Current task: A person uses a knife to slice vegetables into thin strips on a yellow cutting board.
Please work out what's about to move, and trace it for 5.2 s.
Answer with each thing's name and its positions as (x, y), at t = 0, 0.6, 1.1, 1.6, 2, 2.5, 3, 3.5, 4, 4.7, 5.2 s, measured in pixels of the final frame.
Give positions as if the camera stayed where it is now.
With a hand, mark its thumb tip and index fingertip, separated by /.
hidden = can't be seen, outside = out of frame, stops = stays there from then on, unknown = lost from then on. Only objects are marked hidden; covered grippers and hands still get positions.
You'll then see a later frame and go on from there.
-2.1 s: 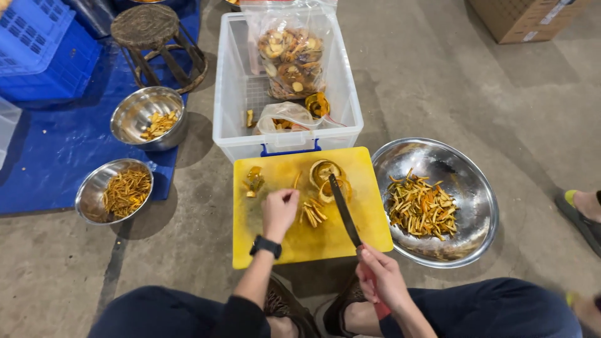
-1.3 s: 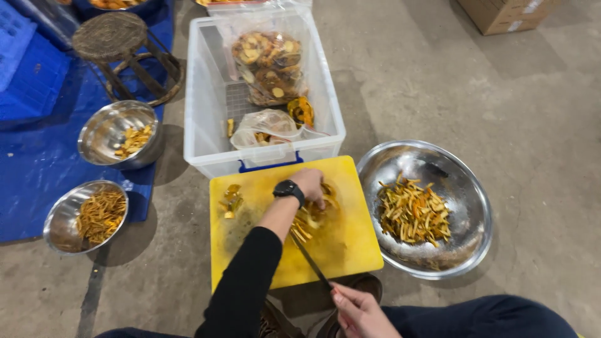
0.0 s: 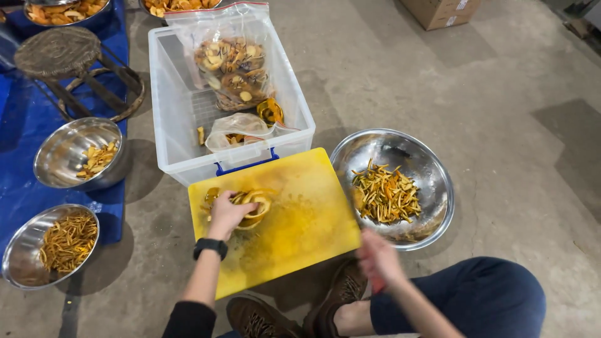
knife with red handle: (362, 235) (360, 231) (298, 239) (321, 232) (313, 247) (317, 256) (327, 266) (351, 251) (355, 244) (369, 247) (335, 264)
large coiled citrus peel: (251, 208) (252, 194) (251, 181) (255, 182) (268, 195) (272, 195) (272, 195) (250, 190) stops
curled orange peel strip: hidden hidden hidden (291, 179) (295, 180) (295, 180) (295, 180) (295, 180) (294, 184) (291, 197) (284, 211)
round green peel cap with pale inside: hidden hidden hidden hidden (262, 214) (218, 194) stops
left hand: (260, 205)/(241, 194) (231, 194)/(234, 187) (228, 174)/(232, 175) (241, 181)/(238, 169) (256, 208)/(244, 201) (239, 229)/(238, 223) (232, 198)/(234, 202) (218, 183)/(218, 180) (289, 196)/(295, 195) (313, 196)/(298, 204) (280, 218)/(280, 232)
right hand: (365, 233)/(359, 237) (361, 231)/(360, 221) (301, 246)/(296, 236) (325, 238)/(322, 227) (316, 255)/(309, 245) (322, 265)/(314, 255) (334, 280)/(328, 264) (355, 259)/(351, 249) (360, 254)/(354, 242) (375, 254)/(370, 251) (340, 272)/(331, 258)

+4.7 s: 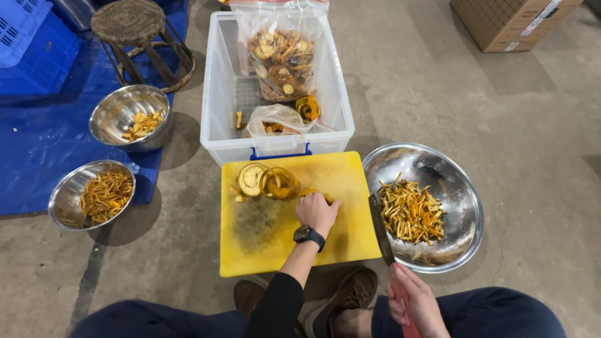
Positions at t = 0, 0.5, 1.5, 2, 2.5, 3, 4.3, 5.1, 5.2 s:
knife with red handle: (390, 262) (351, 271) (342, 267) (336, 264) (338, 264) (318, 272) (308, 277) stops
curled orange peel strip: (318, 196) (311, 208) (295, 227) (292, 230) (284, 226) (278, 232) (270, 228) stops
left hand: (340, 200)/(324, 204) (305, 214)/(302, 228) (287, 239)/(289, 229) (287, 243)/(287, 233) (277, 238)/(274, 236) (278, 239)/(276, 233) (266, 234)/(268, 233) stops
right hand: (395, 270)/(389, 266) (355, 279)/(348, 264) (347, 276)/(339, 267) (340, 279)/(336, 264) (342, 277)/(337, 262) (326, 286)/(322, 272) (317, 290)/(311, 276) stops

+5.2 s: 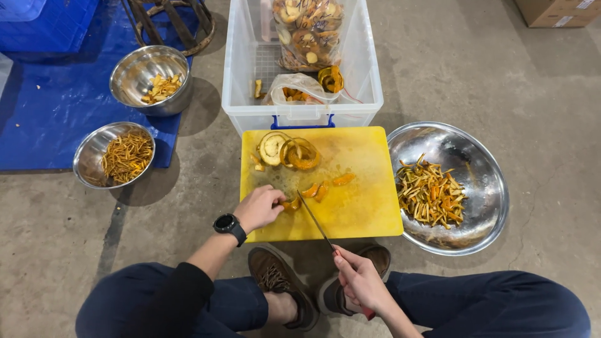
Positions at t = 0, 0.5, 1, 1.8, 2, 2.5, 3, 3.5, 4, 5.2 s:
knife with red handle: (332, 247) (342, 247) (395, 232) (375, 232) (371, 232) (365, 236) (372, 216) (368, 217) (368, 203) (367, 210)
curled orange peel strip: (291, 203) (286, 182) stops
bunch of short orange peel pieces: (324, 187) (324, 187) (332, 183) (341, 177) (358, 184) (349, 189) (352, 174) stops
left hand: (282, 207)/(283, 203) (281, 186)/(278, 175) (327, 192)/(318, 191) (343, 181)/(336, 181) (357, 182)/(355, 185) (346, 185)/(346, 197) (350, 175)/(351, 182) stops
right hand: (338, 257)/(332, 244) (349, 256)/(341, 241) (399, 239)/(389, 233) (386, 247)/(386, 238) (374, 242)/(372, 230) (369, 247)/(368, 233) (377, 226)/(372, 215) (373, 226)/(366, 217) (374, 211)/(368, 205) (371, 217)/(367, 207)

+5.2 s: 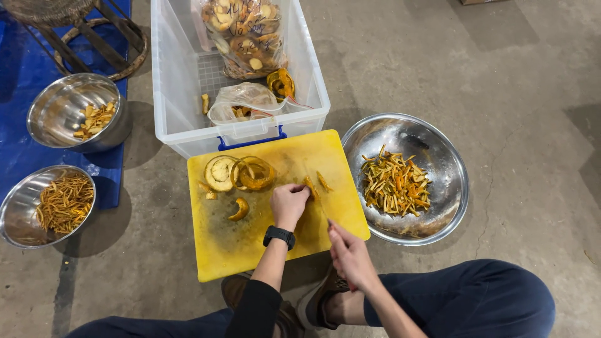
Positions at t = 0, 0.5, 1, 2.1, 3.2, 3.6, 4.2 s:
knife with red handle: (329, 223) (329, 222) (335, 228) (388, 219) (324, 222) (326, 226) (317, 220)
curled orange peel strip: (240, 209) (240, 209) (240, 209) (255, 204) (305, 193) (302, 194) (304, 200)
left hand: (307, 188)/(308, 191) (307, 187)/(308, 202) (307, 189)/(310, 199) (262, 213)/(261, 212) (301, 195)/(301, 202) (301, 197)/(303, 206) (299, 203)/(302, 205)
right hand: (332, 232)/(329, 219) (335, 229)/(328, 219) (339, 232)/(332, 222) (389, 222)/(383, 231) (330, 231)/(325, 221) (330, 237)/(324, 224) (320, 228)/(318, 219)

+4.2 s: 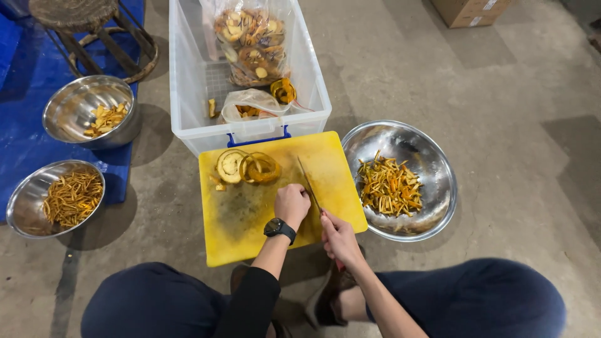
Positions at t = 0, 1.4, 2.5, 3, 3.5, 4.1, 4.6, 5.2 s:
knife with red handle: (320, 211) (321, 225) (373, 199) (359, 209) (317, 221) (311, 230) (300, 226) (275, 240)
large coiled citrus peel: (258, 168) (258, 168) (258, 168) (255, 167) (256, 168) (254, 167) (281, 182) (282, 184)
round green peel cap with pale inside: (231, 165) (231, 165) (231, 165) (227, 163) (233, 169) (236, 171) (250, 191) (253, 191)
left hand: (303, 196)/(306, 199) (309, 197)/(307, 201) (255, 169)/(257, 167) (228, 155)/(230, 160) (225, 157)/(217, 152) (224, 156)/(230, 159) (242, 187)/(237, 180) (232, 192)/(232, 199)
right hand: (324, 218)/(321, 212) (323, 235)/(322, 225) (374, 201)/(373, 210) (358, 220)/(352, 226) (316, 229)/(312, 226) (311, 240)/(309, 227) (302, 240)/(300, 229) (276, 249)/(274, 241)

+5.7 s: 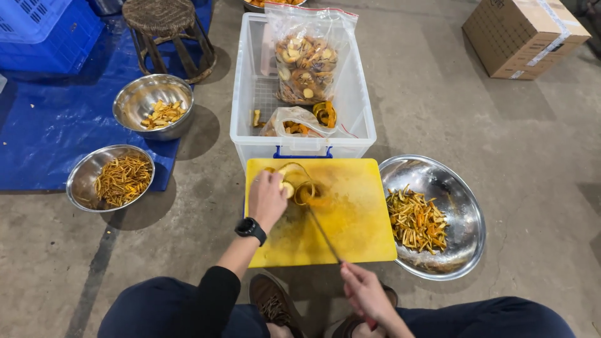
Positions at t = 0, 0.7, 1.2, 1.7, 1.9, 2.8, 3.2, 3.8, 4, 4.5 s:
knife with red handle: (339, 261) (360, 254) (349, 243) (312, 264) (316, 264) (313, 263) (314, 259) (317, 264) (317, 265) (311, 245)
large coiled citrus peel: (309, 191) (324, 185) (327, 177) stops
round green peel cap with pale inside: (285, 190) (293, 171) (290, 220) (288, 224) (293, 225) (296, 225) (296, 226) (299, 224) stops
left hand: (284, 189)/(280, 181) (285, 164)/(289, 165) (286, 214)/(285, 209) (289, 235)/(287, 222) (291, 236)/(291, 226) (291, 237)/(290, 233) (293, 238)/(291, 232) (295, 235)/(295, 234) (296, 235)/(295, 236) (292, 236)/(296, 230)
right hand: (342, 269)/(335, 262) (362, 258)/(354, 255) (350, 250)/(341, 246) (317, 278)/(314, 263) (319, 279)/(318, 264) (317, 274)/(315, 262) (319, 269)/(315, 258) (322, 277)/(318, 264) (324, 278)/(318, 266) (317, 258)/(311, 248)

